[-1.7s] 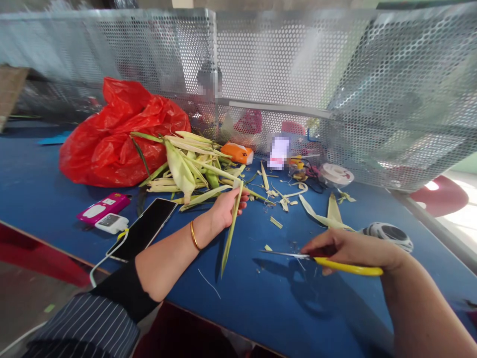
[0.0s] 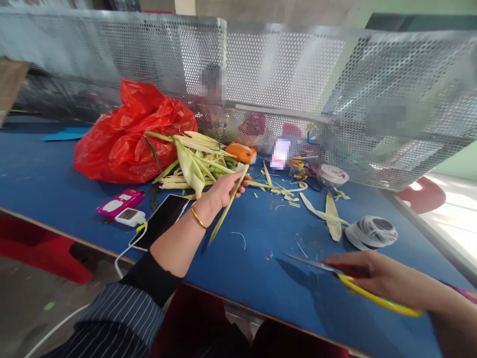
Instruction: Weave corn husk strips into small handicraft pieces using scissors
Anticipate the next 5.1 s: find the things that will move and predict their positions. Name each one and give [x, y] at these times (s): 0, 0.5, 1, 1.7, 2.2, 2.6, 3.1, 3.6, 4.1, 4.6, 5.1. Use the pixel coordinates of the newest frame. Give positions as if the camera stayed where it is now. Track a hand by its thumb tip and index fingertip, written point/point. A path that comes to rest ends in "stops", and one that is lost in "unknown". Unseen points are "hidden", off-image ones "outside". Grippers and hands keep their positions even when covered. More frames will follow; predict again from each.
red and yellow scissors: [339, 273] [322, 234] [278, 266] [286, 213] [304, 211] [320, 211] stops
long corn husk leaf: [229, 204] [232, 211] [232, 210] [232, 210] [245, 225] [259, 233] [263, 240] [271, 252] [269, 252] [271, 253] [267, 248]
wide corn husk scrap: [332, 218] [333, 212] [330, 199] stops
left hand: [245, 173]/[247, 178] [251, 179]/[254, 184] [249, 177]/[252, 182] [248, 180]/[250, 184] [266, 193]/[263, 196] [282, 205]/[268, 208] [281, 205]/[274, 209] [279, 205]/[274, 213] [279, 204]/[271, 213] stops
right hand: [339, 277]/[321, 265] [318, 237]/[315, 230] [287, 268]/[270, 253] [290, 222]/[286, 214] [311, 217]/[302, 205] [274, 198]/[276, 209] [277, 203]/[279, 209] [275, 207]/[278, 211] [280, 203]/[279, 210] stops

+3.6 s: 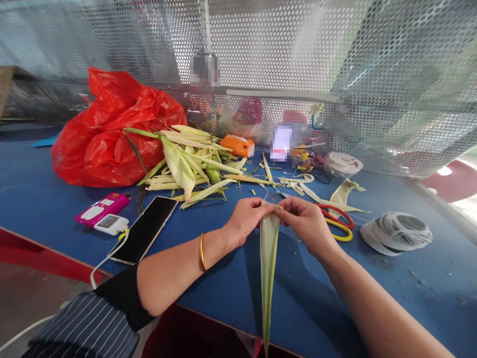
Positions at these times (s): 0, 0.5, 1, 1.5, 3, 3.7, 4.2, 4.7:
long corn husk leaf: [268, 264] [266, 264] [269, 264] [264, 258] [250, 261] [245, 260] [259, 259] [266, 260]
right hand: [272, 208]/[277, 212] [278, 203]/[278, 211] [275, 206]/[278, 210] [277, 205]/[280, 209] [277, 208]/[276, 214] [287, 207]/[282, 212] [273, 205]/[275, 211] [276, 208]/[278, 212]

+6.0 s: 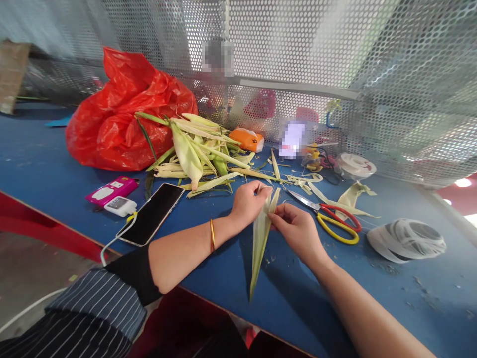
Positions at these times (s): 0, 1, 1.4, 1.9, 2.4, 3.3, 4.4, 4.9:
long corn husk leaf: [260, 239] [271, 220] [269, 213] [266, 201] [265, 212] [272, 247] [274, 253] [274, 256]
thin corn husk strip: hidden hidden [307, 188] [398, 194] [339, 213] [294, 252] stops
left hand: [269, 188]/[266, 198] [281, 193]/[274, 205] [272, 192]/[269, 201] [269, 190]/[263, 199] [269, 188]/[263, 198] [287, 199]/[282, 207] stops
right hand: [269, 213]/[272, 219] [274, 206]/[276, 214] [291, 203]/[287, 209] [365, 211]/[360, 216] [332, 190]/[336, 201] [280, 204]/[288, 205] stops

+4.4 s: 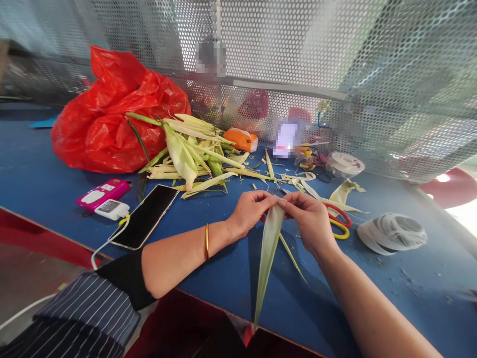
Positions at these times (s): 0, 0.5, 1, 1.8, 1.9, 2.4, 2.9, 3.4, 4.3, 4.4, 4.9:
long corn husk leaf: [268, 251] [268, 254] [271, 256] [273, 253] [272, 253] [274, 255] [274, 251] [266, 242] [271, 239] [273, 237] [269, 228]

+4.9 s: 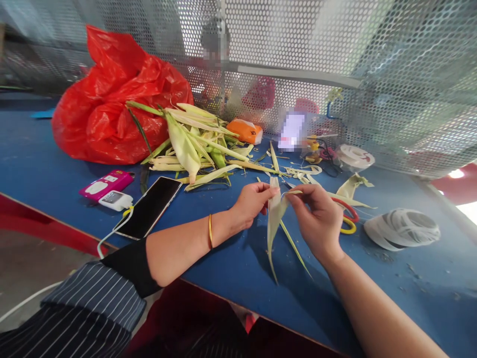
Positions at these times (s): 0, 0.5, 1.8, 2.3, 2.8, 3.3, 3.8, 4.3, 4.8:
long corn husk leaf: [274, 221] [272, 220] [267, 193] [266, 205] [273, 183] [284, 192] [285, 194] [290, 192] [289, 190]
thin corn husk strip: hidden [286, 187] hidden [295, 220] [302, 230] stops
left hand: [279, 188]/[276, 196] [273, 185]/[271, 191] [262, 179]/[259, 184] [269, 179]/[265, 186] [268, 173]/[265, 181] [286, 190]/[285, 206] [285, 196]/[280, 204] [287, 194]/[280, 204] [285, 191]/[280, 202]
right hand: [287, 195]/[289, 196] [274, 200]/[277, 204] unknown

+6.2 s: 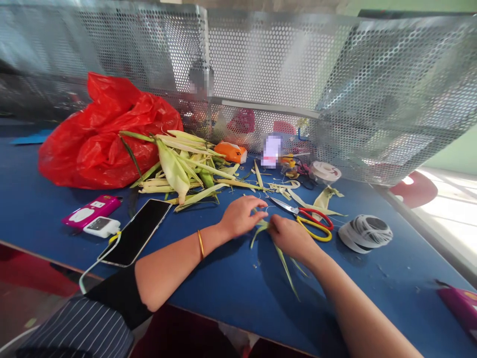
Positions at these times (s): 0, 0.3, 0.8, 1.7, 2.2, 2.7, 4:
long corn husk leaf: [261, 228] [269, 226] [257, 210] [254, 203] [252, 203] [253, 200] [258, 208]
left hand: [266, 216]/[267, 211] [267, 230]/[266, 236] [265, 211]/[269, 216] [257, 206]/[264, 204] [258, 205]/[262, 203] [258, 207]/[264, 205] [256, 203]/[267, 214]
right hand: [273, 229]/[271, 232] [277, 228]/[277, 230] [302, 190]/[302, 199] [257, 220]/[270, 210] [248, 240]/[255, 222] [250, 227]/[259, 220] [263, 222]/[256, 224]

